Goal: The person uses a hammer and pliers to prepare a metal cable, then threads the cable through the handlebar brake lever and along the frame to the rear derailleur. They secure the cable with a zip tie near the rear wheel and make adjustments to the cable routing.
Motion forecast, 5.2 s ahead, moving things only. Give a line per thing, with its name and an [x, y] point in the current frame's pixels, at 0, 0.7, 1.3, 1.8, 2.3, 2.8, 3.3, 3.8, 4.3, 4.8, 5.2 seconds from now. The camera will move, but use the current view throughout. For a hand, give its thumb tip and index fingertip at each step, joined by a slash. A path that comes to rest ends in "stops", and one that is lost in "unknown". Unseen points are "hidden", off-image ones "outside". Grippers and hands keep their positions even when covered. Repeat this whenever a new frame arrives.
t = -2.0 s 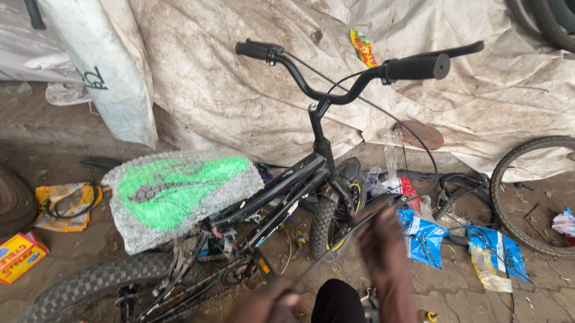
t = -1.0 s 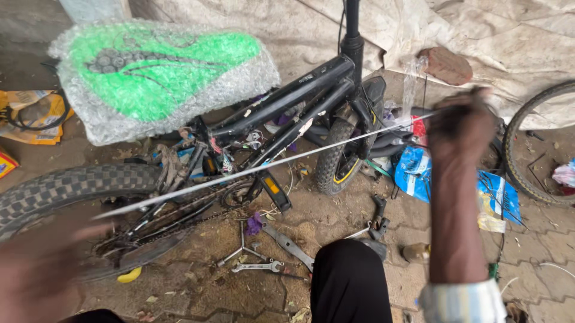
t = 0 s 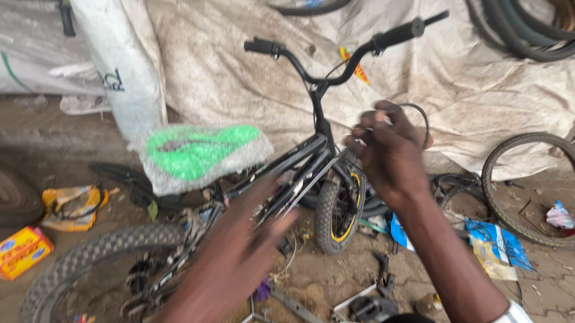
black cable housing: [419, 109] [376, 150] [377, 156] [368, 154] [354, 160] [337, 161] [370, 145] [363, 146] [409, 145] [362, 164] [360, 162]
silver inner brake cable: [310, 184] [322, 165] [323, 158] [321, 155] [315, 157] [299, 162] [244, 201] [237, 212] [203, 231] [221, 216] [260, 209]
left hand: [283, 213]/[264, 178] [304, 188]/[312, 198] [289, 179]/[290, 173] [295, 168]/[293, 165] [287, 175]/[288, 176] [249, 191]/[253, 190] [228, 214]/[229, 208] [204, 248]/[201, 245] [161, 239]/[155, 239] [203, 218]/[193, 215] [231, 215]/[230, 210]
right hand: [378, 120]/[378, 109] [346, 150]/[339, 152] [353, 146]/[352, 148] [345, 146]/[344, 149] [327, 153]/[326, 154] [365, 157]/[357, 160] [336, 141]/[339, 136] [384, 133]/[385, 130] [371, 151]/[375, 147] [272, 203]/[268, 181] [289, 199]/[278, 192]

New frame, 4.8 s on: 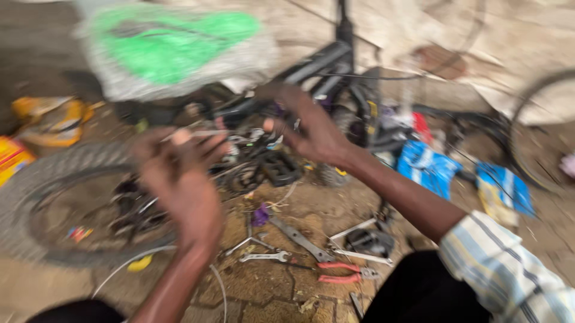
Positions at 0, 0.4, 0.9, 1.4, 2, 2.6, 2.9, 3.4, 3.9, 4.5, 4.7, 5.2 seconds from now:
black cable housing: [400, 77] [391, 80] [384, 70] [382, 70] [372, 78] [391, 74] [394, 80] [342, 77] [384, 87] [398, 84] [379, 85] [382, 75]
silver inner brake cable: [205, 134] [258, 131] [278, 106] [271, 107] [271, 116] [265, 110] [235, 130] [192, 169] [211, 151] [200, 158] [196, 155] [205, 158]
left hand: [181, 134]/[168, 130] [222, 136]/[221, 130] [260, 117]/[261, 113] [257, 114]/[260, 111] [256, 116]/[256, 116] [248, 121]/[249, 119] [227, 142]/[228, 142] [180, 171]/[185, 173] [180, 180]/[187, 178] [167, 178]/[176, 176] [171, 178]/[177, 176] [175, 188]/[178, 184]
right hand: [273, 123]/[269, 94] [294, 122]/[281, 112] [319, 102]/[301, 97] [316, 104]/[298, 99] [289, 105]/[283, 102] [285, 115]/[284, 114] [279, 133]/[279, 121] [345, 83]/[353, 73] [301, 121]/[292, 107] [265, 110]/[263, 106] [275, 110]/[278, 108] [280, 111]/[281, 102]

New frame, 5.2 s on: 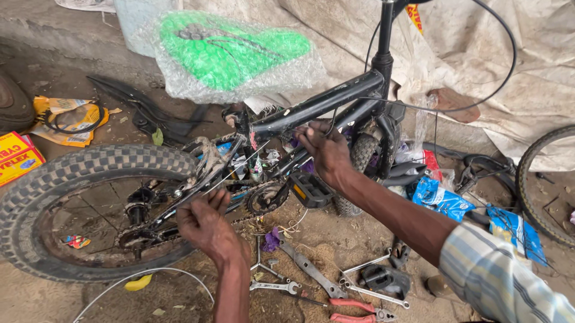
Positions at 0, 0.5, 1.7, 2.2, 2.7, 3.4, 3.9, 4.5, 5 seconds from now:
black cable housing: [418, 108] [405, 101] [413, 83] [394, 82] [395, 82] [220, 154] [247, 150] [250, 150] [410, 74]
silver inner brake cable: [234, 172] [147, 216] [65, 159] outside outside outside outside outside [70, 192]
left hand: [199, 200]/[203, 196] [71, 264]/[65, 256] outside outside [25, 63]/[25, 63] [201, 163]/[192, 157] [211, 160]/[218, 158] [213, 163]/[205, 169] [220, 161]/[215, 154]
right hand: [310, 133]/[311, 124] [303, 138]/[301, 131] [384, 91]/[380, 97] [375, 95]/[374, 98] [369, 93]/[364, 100] [387, 82]/[391, 91] [388, 84]/[386, 93] [387, 84]/[385, 94] [392, 84]/[389, 91]

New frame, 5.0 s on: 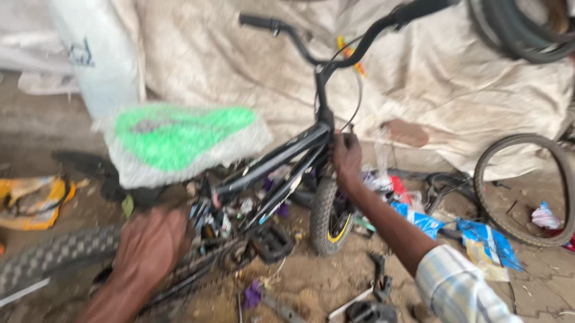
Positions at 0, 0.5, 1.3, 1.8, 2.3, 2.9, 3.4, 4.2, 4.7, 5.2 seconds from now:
black cable housing: [346, 126] [342, 128] [244, 205] [236, 219] [227, 234] [220, 262] outside outside [257, 316] [256, 292]
silver inner brake cable: [25, 291] [29, 289] [326, 196] [326, 283] [357, 245] [369, 224] hidden hidden outside outside
right hand: [338, 132]/[338, 137] [357, 59]/[356, 47] [336, 297]/[336, 270] outside [363, 269]/[365, 261] [382, 258]/[382, 250] unknown

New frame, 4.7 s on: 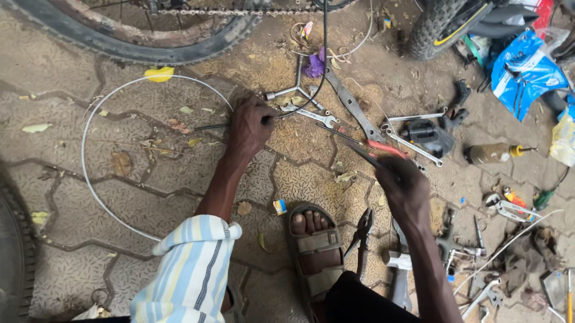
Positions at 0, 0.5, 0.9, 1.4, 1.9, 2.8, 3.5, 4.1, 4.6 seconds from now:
black cable housing: [319, 85] [327, 59] [326, 60] [325, 58] [312, 100] [324, 59] [329, 41] [331, 44] [335, 57]
small steel chisel: [362, 154] [288, 111] [284, 111] [279, 96] [277, 100] [290, 105] [289, 107] [290, 106] [286, 109]
hammer with dark handle: [400, 278] [400, 278] [400, 278] [400, 278] [400, 278] [354, 146] [341, 103] [332, 101] [327, 117]
left hand: [271, 118]/[275, 114] [271, 120]/[271, 116] [270, 120]/[271, 118] [287, 118]/[288, 103] [285, 111]/[284, 109] [285, 112]/[285, 108] [282, 113]/[284, 108] [285, 112]/[283, 108] [279, 111]/[280, 106]
right hand: [378, 175]/[380, 166] [304, 108]/[302, 104] [298, 107]/[295, 105] [294, 102]/[288, 94] [408, 222]/[407, 216] [360, 170]/[357, 166] [348, 132]/[356, 113] [341, 133]/[349, 117] [326, 142]/[336, 130]

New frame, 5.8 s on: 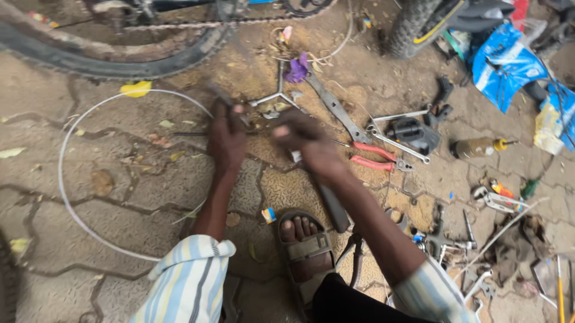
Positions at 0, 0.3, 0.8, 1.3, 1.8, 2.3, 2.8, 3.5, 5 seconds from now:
black cable housing: [235, 45] [262, 97] [264, 38] [261, 16] outside outside outside outside hidden
small steel chisel: [225, 97] [251, 87] [280, 80] [280, 80] [280, 80] [280, 80] [280, 80] [280, 80] hidden
left hand: [237, 106]/[238, 104] [270, 111]/[238, 87] [295, 109]/[307, 96] [266, 95]/[243, 55] [220, 56]/[225, 50] outside outside outside unknown
right hand: [275, 133]/[275, 129] [306, 140]/[300, 131] [316, 132]/[307, 114] [302, 180]/[288, 174] [316, 152]/[304, 148] outside outside outside unknown

